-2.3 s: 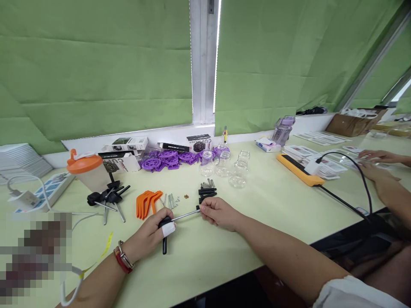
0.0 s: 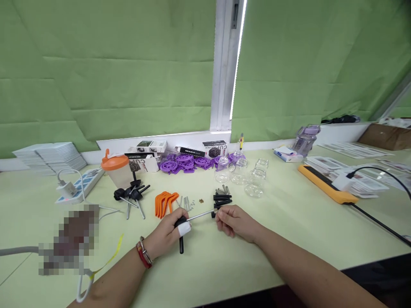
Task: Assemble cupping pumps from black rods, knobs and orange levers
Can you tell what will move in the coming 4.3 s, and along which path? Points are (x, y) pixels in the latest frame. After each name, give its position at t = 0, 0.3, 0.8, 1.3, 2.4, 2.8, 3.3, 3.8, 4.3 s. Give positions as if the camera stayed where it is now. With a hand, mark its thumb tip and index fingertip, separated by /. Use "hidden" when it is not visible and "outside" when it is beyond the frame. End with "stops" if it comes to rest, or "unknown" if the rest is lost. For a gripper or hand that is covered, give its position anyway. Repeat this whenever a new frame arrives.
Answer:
metal pump rod with black cap and handle: (187, 220) (181, 214) (190, 178) (196, 181) stops
metal pump rod with black cap and handle: (136, 182) (136, 182) (136, 182) (136, 182) (138, 182) (145, 172) (194, 246) (197, 223) (184, 225)
left hand: (190, 223)/(188, 224) (185, 216)/(184, 214) (174, 205)/(167, 193) (177, 208)/(173, 195) (136, 192)/(135, 189) (136, 179)/(134, 172) (187, 202)/(191, 196) (203, 216)/(204, 206) (185, 238)/(184, 236)
right hand: (218, 212)/(218, 224) (190, 242)/(193, 244) (195, 187)/(198, 189) (202, 186)/(204, 187) (205, 201)/(203, 202) (207, 195)/(205, 198) (202, 241)/(200, 239) (197, 216)/(198, 219) (216, 229)/(215, 230)

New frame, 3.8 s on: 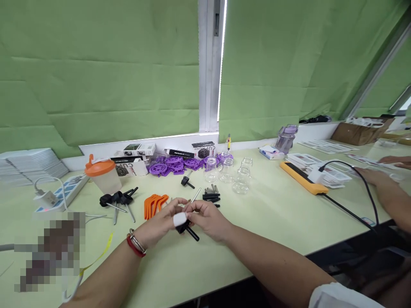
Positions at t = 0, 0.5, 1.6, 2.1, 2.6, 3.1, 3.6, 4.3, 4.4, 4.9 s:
metal pump rod with black cap and handle: (184, 222) (173, 226) (171, 223) (175, 224) (173, 222) (176, 222) stops
left hand: (190, 215)/(191, 206) (174, 238)/(173, 236) (176, 238)/(170, 234) (179, 239)/(175, 235) (178, 235)/(175, 232) (180, 234)/(178, 233) stops
right hand: (184, 216)/(186, 218) (205, 227)/(203, 228) (209, 210)/(207, 211) (203, 214)/(207, 213) (201, 213)/(202, 212) (201, 213)/(203, 213) (202, 215)/(204, 216) (202, 215)/(205, 217) (203, 215)/(206, 218) (204, 214)/(208, 220)

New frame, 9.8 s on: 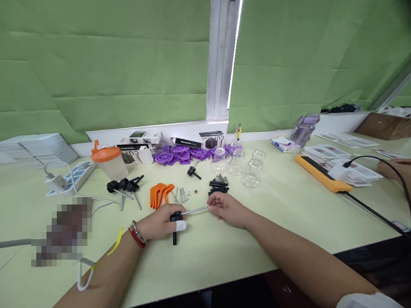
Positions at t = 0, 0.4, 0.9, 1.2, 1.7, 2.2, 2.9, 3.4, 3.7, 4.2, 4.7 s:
metal pump rod with black cap and handle: (182, 214) (182, 215) (182, 214) (182, 214) (182, 214) (182, 214) (162, 194) (171, 172) stops
left hand: (187, 224)/(185, 223) (186, 225)/(184, 223) (187, 225)/(185, 223) (186, 224)/(184, 223) (187, 224)/(184, 223) (186, 224)/(184, 223) (171, 192)/(169, 193) (134, 189)/(133, 180) (137, 191)/(137, 186) (132, 185)/(133, 183) unknown
right hand: (208, 208)/(210, 207) (209, 205)/(213, 213) (208, 206)/(212, 211) (207, 207)/(211, 208) (207, 208)/(212, 212) (208, 208)/(212, 212) (175, 210)/(181, 213) (179, 182)/(179, 181) (180, 185)/(181, 182) (193, 184)/(193, 184) (192, 198)/(192, 202)

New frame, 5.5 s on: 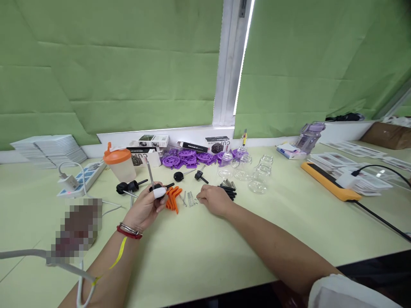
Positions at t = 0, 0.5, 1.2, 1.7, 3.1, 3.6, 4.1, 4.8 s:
metal pump rod with black cap and handle: (155, 187) (169, 192) (183, 208) (189, 213) (191, 214) stops
left hand: (168, 191)/(163, 188) (176, 196)/(174, 191) (188, 216)/(186, 216) (194, 222)/(192, 219) (196, 225)/(193, 221) stops
right hand: (202, 200)/(199, 201) (205, 198)/(204, 199) (216, 192)/(213, 191) (219, 211)/(219, 208) (217, 204)/(222, 210) (216, 203)/(223, 212) (218, 202)/(223, 218) (216, 204)/(221, 214)

